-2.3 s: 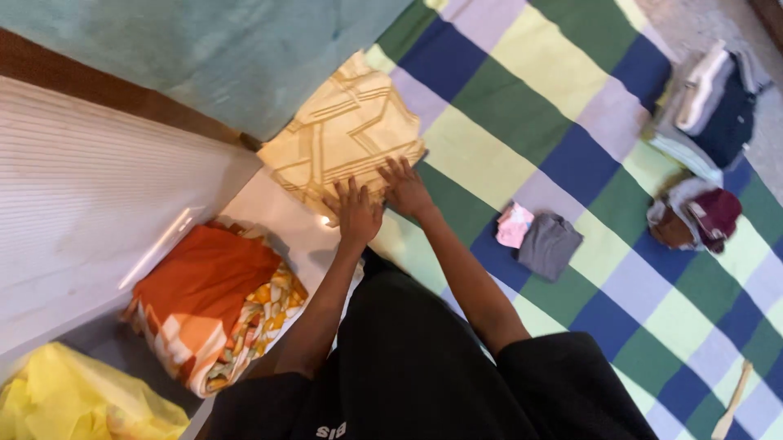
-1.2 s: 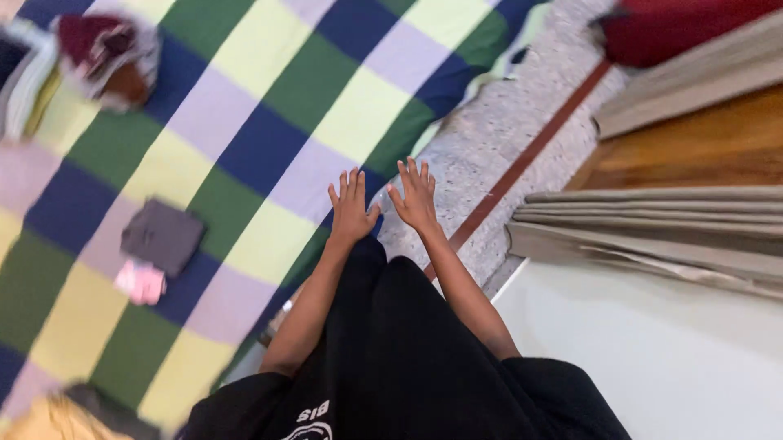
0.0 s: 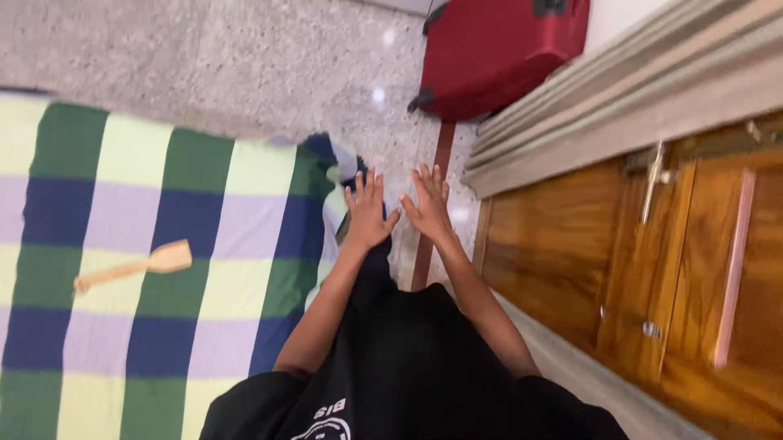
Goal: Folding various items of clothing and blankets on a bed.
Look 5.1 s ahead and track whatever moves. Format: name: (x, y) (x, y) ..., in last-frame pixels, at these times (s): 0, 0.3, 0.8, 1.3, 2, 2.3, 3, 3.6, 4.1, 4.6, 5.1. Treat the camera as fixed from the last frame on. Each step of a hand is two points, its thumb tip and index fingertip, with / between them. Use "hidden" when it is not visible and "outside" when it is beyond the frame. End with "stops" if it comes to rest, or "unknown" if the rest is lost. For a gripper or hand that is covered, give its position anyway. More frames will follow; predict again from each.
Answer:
left hand: (399, 211)/(378, 174) (395, 111)/(373, 73) outside outside outside outside outside outside outside outside outside
right hand: (401, 197)/(413, 169) (393, 117)/(400, 88) outside outside outside outside outside outside outside outside outside

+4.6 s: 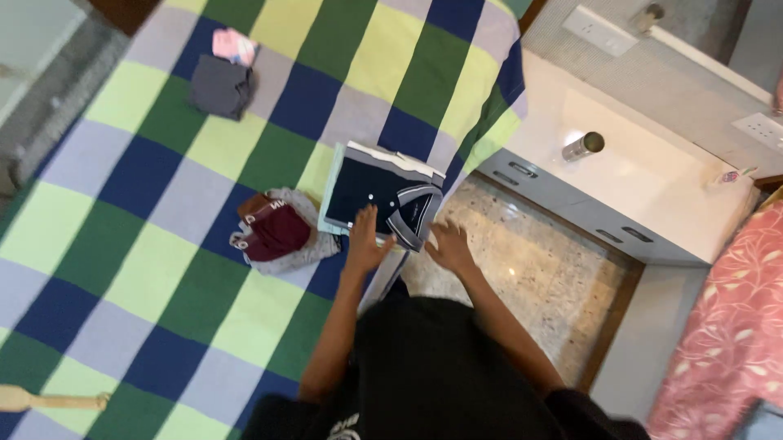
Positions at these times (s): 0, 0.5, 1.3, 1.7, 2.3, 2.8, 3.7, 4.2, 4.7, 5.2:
stack of folded shirts with navy polo on top: (383, 196) (381, 199) (389, 211) (404, 231) (412, 369) outside outside outside outside outside
left hand: (393, 234)/(371, 202) (369, 196)/(343, 172) (356, 198)/(350, 205) (372, 249)/(365, 245) outside/(394, 432) outside outside outside outside outside
right hand: (426, 244)/(429, 223) (410, 195)/(433, 164) (428, 190)/(422, 184) (432, 198)/(424, 192) (412, 332)/(402, 327) outside outside outside outside outside

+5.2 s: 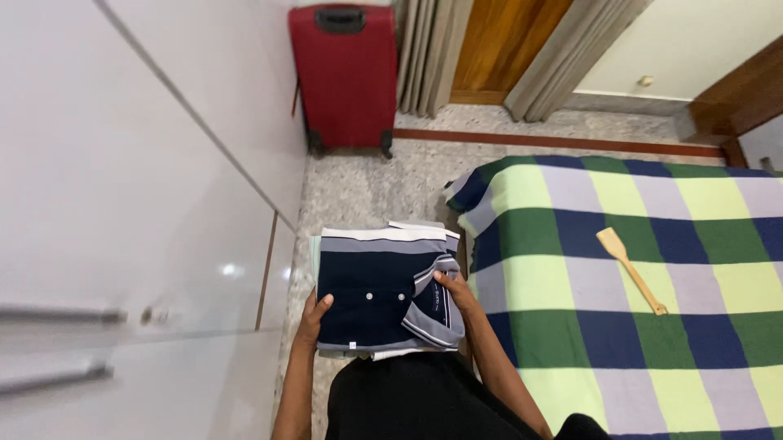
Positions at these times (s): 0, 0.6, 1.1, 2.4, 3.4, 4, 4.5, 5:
stack of folded shirts with navy polo on top: (387, 290) (399, 183) (405, 130) (475, 58) (568, 41) (621, 38) (635, 45) (653, 44)
left hand: (329, 293)/(331, 275) (369, 189)/(364, 186) (379, 124)/(380, 125) (460, 41)/(463, 47) (559, 22)/(559, 31) (611, 21)/(609, 30) (627, 30)/(624, 37) (647, 27)/(643, 36)
right hand: (438, 270)/(437, 254) (420, 172)/(417, 171) (430, 132)/(430, 132) (493, 75)/(494, 80) (578, 59)/(578, 69) (631, 55)/(630, 63) (647, 60)/(644, 69) (660, 62)/(655, 72)

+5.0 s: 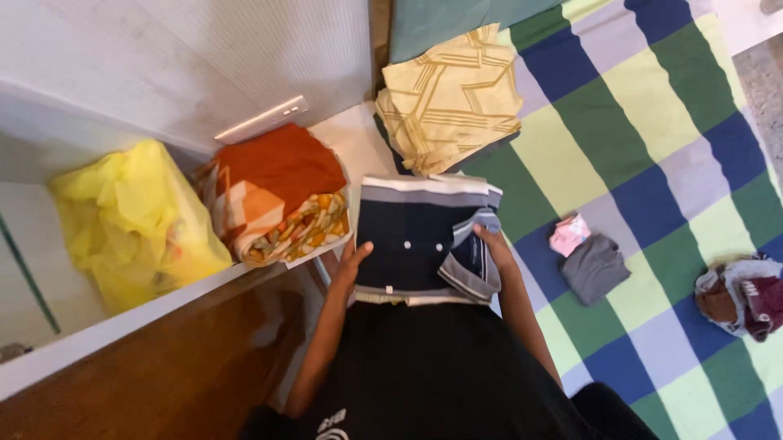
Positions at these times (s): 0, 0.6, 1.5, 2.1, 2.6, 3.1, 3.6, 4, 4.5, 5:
stack of folded shirts with navy polo on top: (427, 240) (459, 84) stops
folded dark gray garment: (595, 269) (595, 269) (595, 269) (595, 269) (595, 269) (595, 269) (595, 269) (595, 269) (578, 278) (577, 288)
folded pink socks: (569, 235) (569, 235) (569, 235) (569, 235) (569, 235) (569, 235) (569, 235) (569, 235) (568, 251) (539, 271)
left hand: (370, 244)/(370, 230) (421, 116)/(408, 99) (435, 134)/(404, 105) (448, 275)/(451, 254) (499, 336)/(512, 316) (529, 370)/(546, 357) (533, 311)/(548, 296) (520, 255)/(507, 231) (547, 250)/(543, 248) (516, 265)/(522, 253)
right hand: (477, 229)/(478, 219) (503, 58)/(508, 49) (449, 128)/(464, 94) (448, 287)/(468, 268) (498, 334)/(523, 322) (525, 365)/(550, 354) (553, 319)/(544, 305) (558, 303)/(551, 297) (569, 296)/(558, 287) (574, 301)/(572, 292)

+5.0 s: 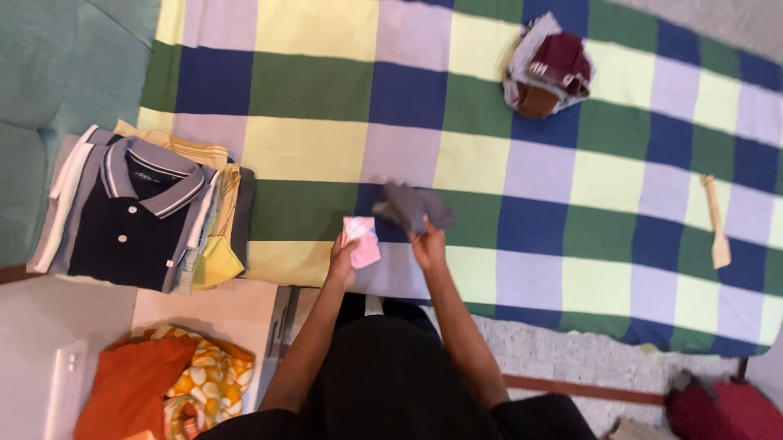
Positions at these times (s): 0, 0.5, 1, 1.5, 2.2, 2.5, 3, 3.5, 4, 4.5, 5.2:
folded dark gray garment: (414, 208) (366, 256) (326, 292) (293, 320) (189, 304) (117, 242) (67, 217) (110, 224) stops
left hand: (359, 240)/(357, 225) (343, 244)/(350, 227) (306, 273)/(323, 256) (247, 305)/(271, 291) (161, 316)/(151, 295) (79, 256)/(77, 238) (108, 241)/(57, 232) (139, 246)/(89, 226) (319, 296)/(298, 258) (436, 278)/(423, 242) (519, 289)/(512, 260)
right hand: (426, 215)/(421, 208) (381, 277)/(371, 256) (384, 286)/(355, 273) (299, 315)/(292, 301) (200, 287)/(197, 270) (117, 228)/(105, 203) (101, 232)/(71, 208) (123, 241)/(97, 213) (346, 266)/(355, 249) (448, 264)/(437, 250) (537, 282)/(524, 271)

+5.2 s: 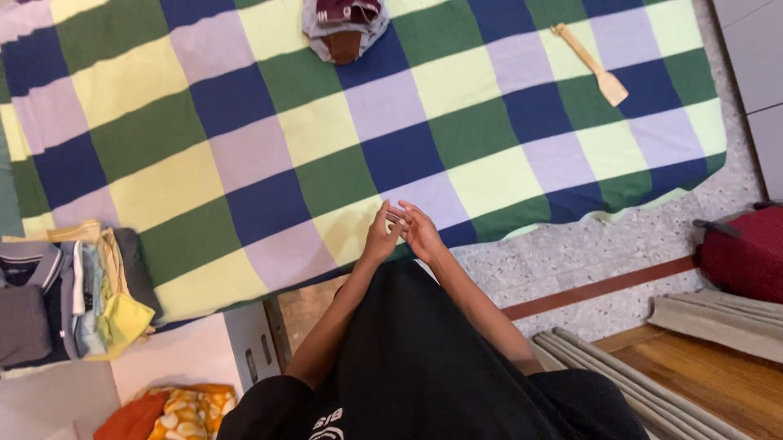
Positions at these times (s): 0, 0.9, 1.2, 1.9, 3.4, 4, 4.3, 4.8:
pile of maroon, gray and brown underwear: (345, 24) (345, 24) (345, 24) (355, 3) (364, 132) (315, 151) (267, 223) (180, 312)
left hand: (401, 221)/(386, 198) (373, 170)/(359, 154) (361, 143)/(346, 131) (342, 41)/(346, 64) (355, 157)/(357, 156) (312, 192)/(324, 181) (286, 270)/(282, 257) (212, 319)/(212, 298)
right hand: (409, 207)/(399, 202) (373, 151)/(365, 148) (371, 125)/(364, 123) (392, 31)/(390, 39) (385, 149)/(387, 146) (356, 179)/(351, 165) (300, 233)/(299, 221) (204, 296)/(201, 278)

